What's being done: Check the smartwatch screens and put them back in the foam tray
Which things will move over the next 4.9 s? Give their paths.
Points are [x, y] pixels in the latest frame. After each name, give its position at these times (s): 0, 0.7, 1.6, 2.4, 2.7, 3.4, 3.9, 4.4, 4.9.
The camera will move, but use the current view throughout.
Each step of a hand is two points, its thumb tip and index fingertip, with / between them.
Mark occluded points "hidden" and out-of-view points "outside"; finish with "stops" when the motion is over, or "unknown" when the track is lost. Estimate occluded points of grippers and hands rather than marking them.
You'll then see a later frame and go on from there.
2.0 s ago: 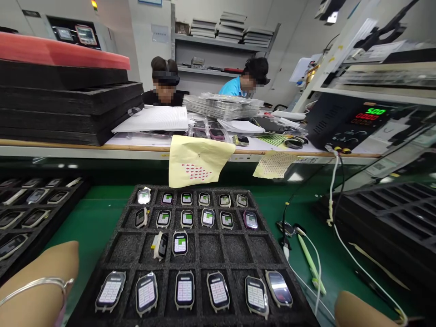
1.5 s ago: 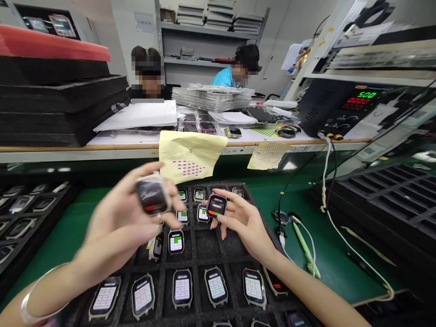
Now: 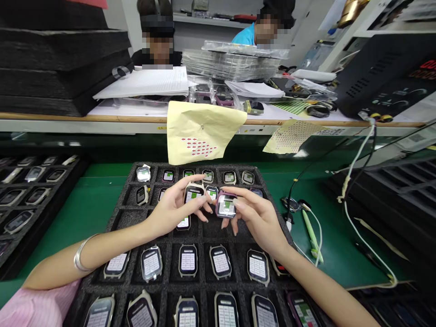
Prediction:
black foam tray of smartwatches: [200, 235] [200, 235] [198, 239] [194, 210] stops
silver smartwatch: [194, 194] [196, 197] [202, 187] stops
purple smartwatch: [226, 205] [224, 204] [229, 190] [229, 190] [229, 190] [229, 190] hidden hidden hidden
silver smartwatch: [116, 263] [116, 263] [116, 263] [116, 263] [128, 206] [142, 191] [178, 189] [176, 197] [175, 197]
silver smartwatch: [280, 266] [280, 266] [280, 266] [280, 266] [255, 212] [261, 190] [209, 188] [209, 193] [210, 196]
left hand: [206, 198]/[207, 176] [210, 214]/[205, 176] [100, 231]/[102, 212] [120, 201]/[124, 183] [124, 214]/[129, 204] [146, 207]/[150, 182] [183, 199]/[188, 180] [175, 207]/[188, 186] [181, 193]/[189, 186]
right hand: [231, 200]/[222, 189] [222, 220]/[219, 183] [290, 242]/[283, 227] [263, 213]/[262, 199] [254, 218]/[255, 206] [258, 195]/[259, 181] [205, 202]/[208, 178] [210, 195]/[208, 183] [211, 189]/[209, 185]

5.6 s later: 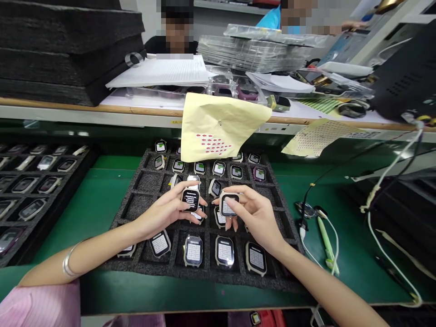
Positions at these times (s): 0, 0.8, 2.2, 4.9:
silver smartwatch: [190, 200] [191, 201] [189, 200] [169, 178]
silver smartwatch: [230, 204] [231, 204] [230, 204] [252, 185]
left hand: [191, 204]/[200, 183] [191, 212]/[203, 184] [193, 206]/[200, 183] [172, 205]/[185, 158]
right hand: [226, 198]/[224, 191] [237, 196]/[227, 191] [230, 202]/[224, 188] [254, 195]/[253, 161]

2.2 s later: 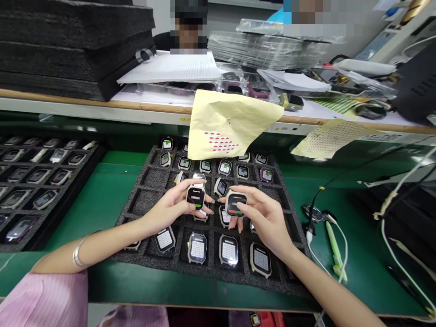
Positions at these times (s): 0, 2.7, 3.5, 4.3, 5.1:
silver smartwatch: [195, 198] [179, 175] [202, 191] [199, 191] [199, 191]
silver smartwatch: [236, 203] [262, 185] [241, 199] [241, 198] [235, 199]
left hand: [199, 204]/[206, 181] [182, 201]/[195, 155] [212, 193]/[217, 174] [211, 203]/[214, 175] [210, 200]/[211, 173]
right hand: [236, 201]/[231, 187] [263, 195]/[263, 160] [241, 197]/[236, 182] [242, 192]/[236, 181] [233, 215]/[230, 179]

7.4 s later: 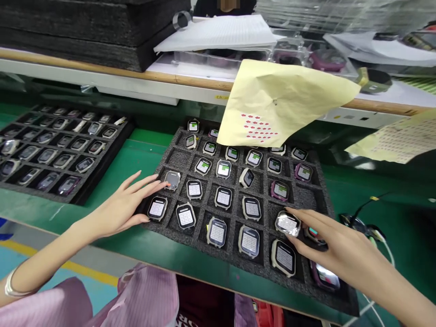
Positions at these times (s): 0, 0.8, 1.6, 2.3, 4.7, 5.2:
silver smartwatch: [194, 189] [194, 190] [213, 183] [233, 179] hidden hidden
silver smartwatch: [287, 223] [290, 219] [297, 184] [291, 196] hidden hidden
left hand: [152, 216]/[163, 183] [186, 203]/[194, 195] [221, 197]/[218, 178] [240, 193]/[252, 168] unknown
right hand: [292, 233]/[285, 209] [288, 221]/[283, 200] [279, 197]/[284, 165] [299, 190]/[281, 178] unknown

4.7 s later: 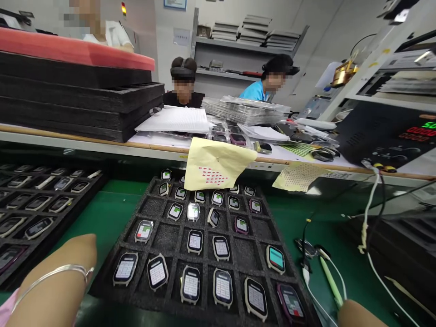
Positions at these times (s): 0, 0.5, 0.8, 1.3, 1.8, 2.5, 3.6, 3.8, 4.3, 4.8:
silver smartwatch: hidden hidden hidden [190, 211] [189, 212] [186, 209] [184, 212] [173, 227] hidden hidden
silver smartwatch: hidden hidden [253, 204] [232, 213] [231, 218] [234, 221] [234, 224] [241, 243] [242, 247] [242, 251]
silver smartwatch: [195, 241] [195, 241] [195, 241] [195, 241] [195, 241] [195, 241] [195, 241] [195, 241] [194, 241] [197, 228]
silver smartwatch: [221, 247] [221, 247] [221, 247] [221, 247] [221, 247] [221, 247] [221, 247] [221, 247] [218, 246] [225, 230]

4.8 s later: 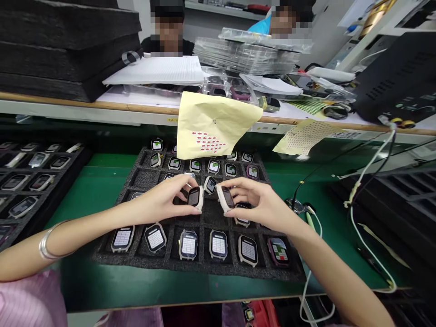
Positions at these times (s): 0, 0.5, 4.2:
silver smartwatch: [196, 197] [191, 185] hidden
silver smartwatch: [225, 197] [224, 185] [239, 168]
left hand: [200, 209]/[200, 193] [199, 199]/[198, 177] unknown
right hand: [225, 212]/[221, 188] [217, 198]/[218, 170] [238, 175]/[238, 150]

